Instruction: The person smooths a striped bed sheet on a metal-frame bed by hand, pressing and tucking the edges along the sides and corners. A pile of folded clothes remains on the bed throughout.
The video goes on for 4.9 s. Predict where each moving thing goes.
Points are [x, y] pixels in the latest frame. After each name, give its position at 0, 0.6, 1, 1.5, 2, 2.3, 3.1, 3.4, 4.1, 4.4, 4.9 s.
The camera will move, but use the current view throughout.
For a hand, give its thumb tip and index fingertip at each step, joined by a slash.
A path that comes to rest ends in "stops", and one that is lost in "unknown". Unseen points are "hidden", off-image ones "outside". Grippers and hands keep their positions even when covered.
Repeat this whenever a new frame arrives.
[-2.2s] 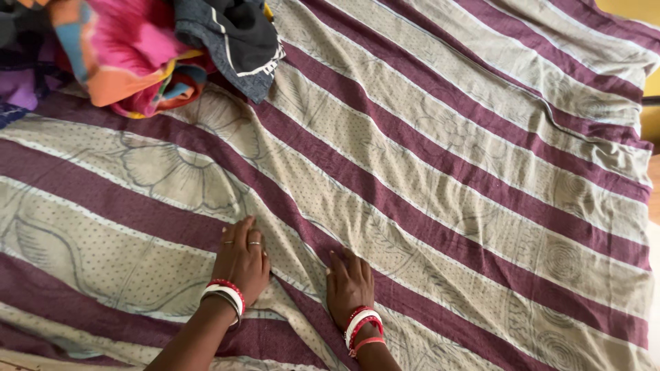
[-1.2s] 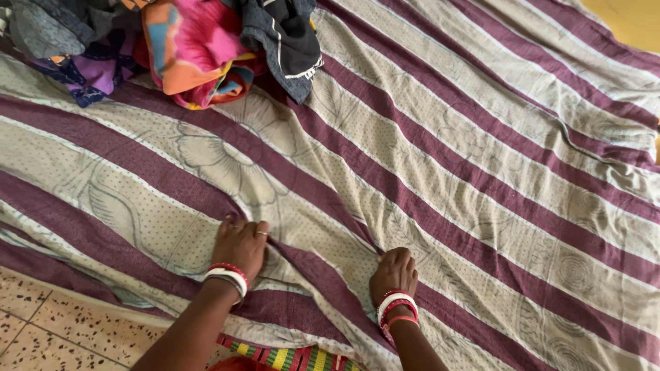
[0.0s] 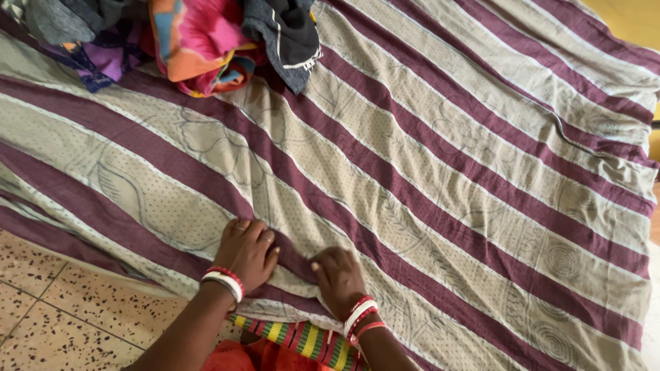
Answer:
purple and beige striped bed sheet: [356, 180] [358, 181] [358, 180] [356, 184] [353, 187] [353, 190] [348, 200] [355, 198] [345, 186] [340, 183] [335, 184]
left hand: [275, 249]/[267, 239] [283, 254]/[275, 239] [284, 255]/[276, 238] [287, 260]/[278, 241] [279, 269]/[275, 258] [276, 273]/[273, 264] [292, 317]/[288, 302] [291, 323]/[285, 310] [299, 288]/[287, 245] [246, 258]/[233, 237] [244, 258]/[239, 237]
right hand: [313, 264]/[315, 263] [316, 273]/[326, 245] [317, 273]/[326, 246] [318, 272]/[329, 245] [310, 294]/[317, 283] [304, 310]/[305, 297] [331, 334]/[331, 327] [318, 352]/[320, 343] [322, 296]/[331, 264] [354, 277]/[373, 256] [294, 266]/[301, 238]

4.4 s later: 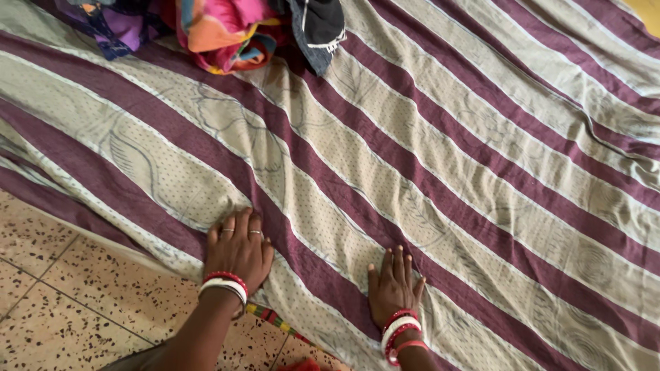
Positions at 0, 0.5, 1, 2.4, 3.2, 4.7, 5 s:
purple and beige striped bed sheet: [366, 170] [363, 170] [370, 162] [230, 30] stops
left hand: [266, 240]/[253, 217] [264, 240]/[260, 218] [257, 230]/[257, 213] [234, 169]/[260, 61] outside outside outside
right hand: [372, 267]/[391, 249] [313, 252]/[321, 224] [312, 262]/[323, 231] [433, 216]/[502, 129] [307, 9]/outside outside outside

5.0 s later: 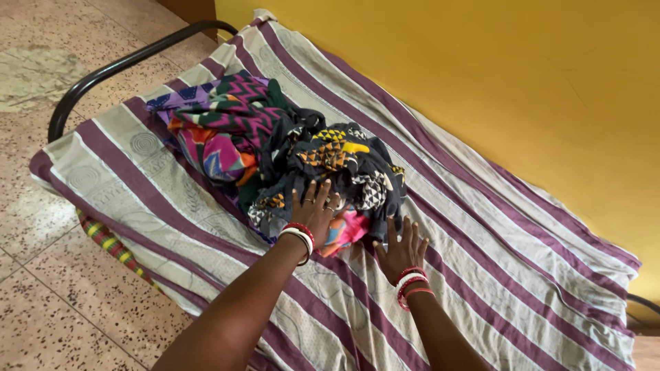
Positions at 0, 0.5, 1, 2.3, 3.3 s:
dark grey garment with triangle print: [330, 170] [330, 170] [330, 170] [331, 176] [325, 190]
left hand: [331, 224]/[337, 191] [334, 209]/[343, 175] [341, 189]/[343, 148] [326, 196]/[319, 157] [320, 203]/[324, 186]
right hand: [374, 243]/[391, 217] [373, 231]/[388, 205] [370, 206]/[385, 178] [355, 208]/[364, 171] [376, 204]/[380, 210]

